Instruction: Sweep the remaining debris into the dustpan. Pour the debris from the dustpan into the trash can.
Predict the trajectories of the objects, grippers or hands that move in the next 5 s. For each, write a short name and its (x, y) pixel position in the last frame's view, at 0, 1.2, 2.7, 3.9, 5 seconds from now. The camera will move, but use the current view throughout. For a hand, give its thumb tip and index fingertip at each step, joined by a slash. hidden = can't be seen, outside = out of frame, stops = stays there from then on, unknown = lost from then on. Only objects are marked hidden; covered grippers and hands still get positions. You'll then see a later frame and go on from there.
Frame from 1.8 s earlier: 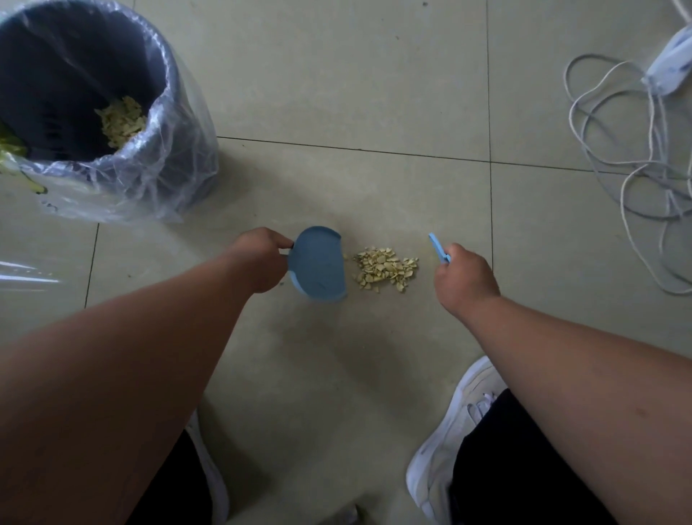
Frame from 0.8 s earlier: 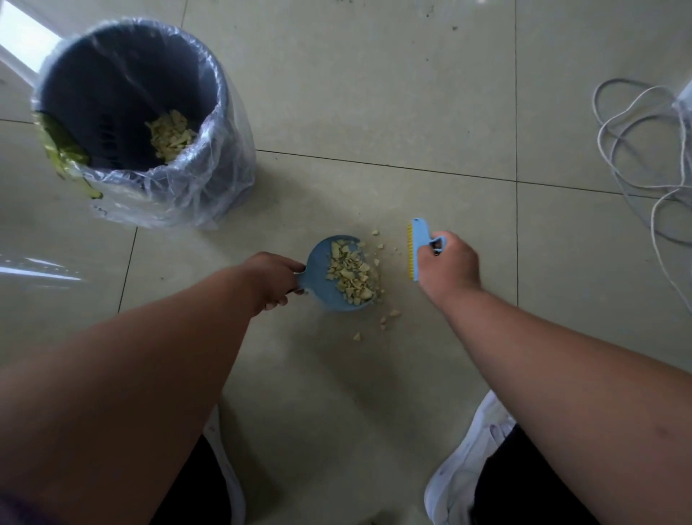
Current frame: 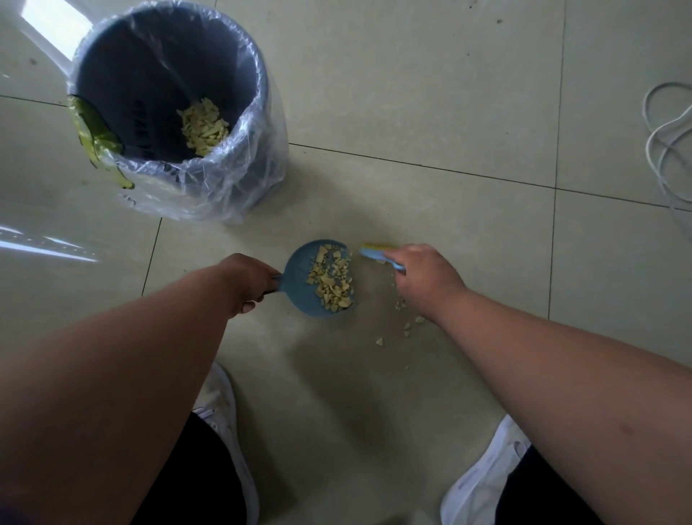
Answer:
small blue dustpan: (317, 278) (304, 299) (269, 136) (102, 48) (325, 187)
blue hand brush with yellow bristles: (378, 255) (408, 285) (370, 115) (194, 87) (419, 198)
pile of pale yellow debris: (332, 278) (317, 298) (305, 144) (204, 129) (204, 129)
left hand: (288, 284)/(286, 283) (254, 299)/(266, 294) (189, 152)/(194, 173) (31, 69)/(62, 31) (268, 223)/(280, 234)
right hand: (400, 271)/(385, 255) (412, 299)/(413, 304) (413, 83)/(406, 104) (208, 63)/(211, 93) (449, 172)/(443, 181)

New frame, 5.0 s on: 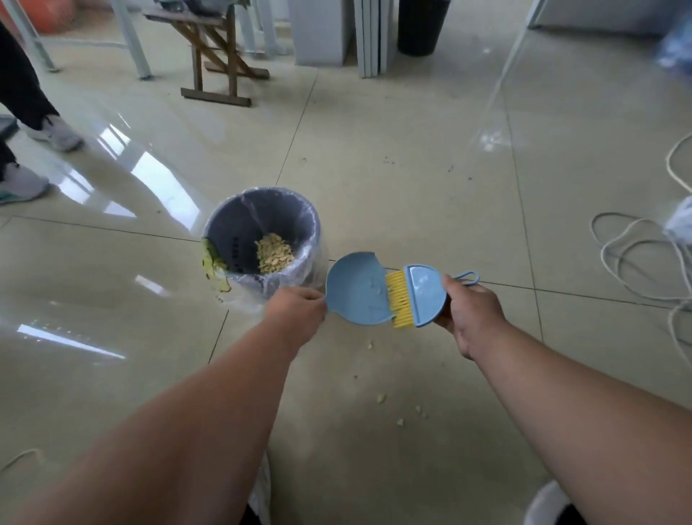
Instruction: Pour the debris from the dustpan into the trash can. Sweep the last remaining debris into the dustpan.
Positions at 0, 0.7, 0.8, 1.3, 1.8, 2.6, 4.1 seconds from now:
small blue dustpan: (358, 289) (315, 350) (315, 352) (328, 351) (324, 357) (360, 353) (393, 393)
blue hand brush with yellow bristles: (419, 296) (365, 343) (368, 346) (425, 386) (392, 405) (442, 335) (419, 382)
left hand: (320, 312)/(329, 319) (297, 361)/(292, 364) (297, 363)/(293, 365) (303, 365)/(300, 367) (285, 358)/(294, 363) (329, 363)/(331, 366) (364, 395)/(362, 403)
right hand: (437, 279)/(434, 285) (375, 344)/(375, 346) (380, 347)/(380, 349) (438, 394)/(436, 394) (406, 404)/(405, 410) (454, 341)/(453, 340) (427, 391)/(423, 386)

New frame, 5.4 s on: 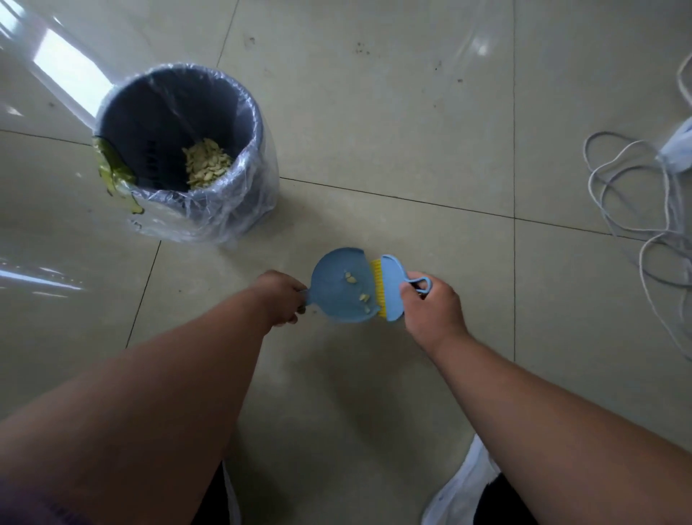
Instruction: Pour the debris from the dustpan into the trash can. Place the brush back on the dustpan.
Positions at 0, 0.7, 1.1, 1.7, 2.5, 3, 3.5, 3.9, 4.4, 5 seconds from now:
small blue dustpan: (343, 285) (173, 78) (49, 123) (62, 117) outside (281, 89) (381, 107) (406, 129) (393, 197) (377, 261)
blue hand brush with yellow bristles: (390, 287) (296, 51) (132, 108) (130, 120) outside (303, 64) (352, 140) (408, 143) (392, 203) (377, 264)
left hand: (313, 296)/(309, 305) (86, 108)/(100, 122) outside (3, 94)/(17, 105) (115, 65)/(108, 53) (255, 110)/(252, 139) (329, 124)/(344, 157) (347, 186)/(365, 178) (365, 260)/(371, 246) (373, 315)/(376, 304)
right hand: (406, 285)/(399, 281) (326, 4)/(326, 57) (142, 72)/(156, 104) (156, 107)/(141, 117) outside (308, 80)/(307, 54) (355, 157)/(347, 129) (382, 178)/(378, 161) (416, 221)/(431, 216) (399, 271)/(404, 272)

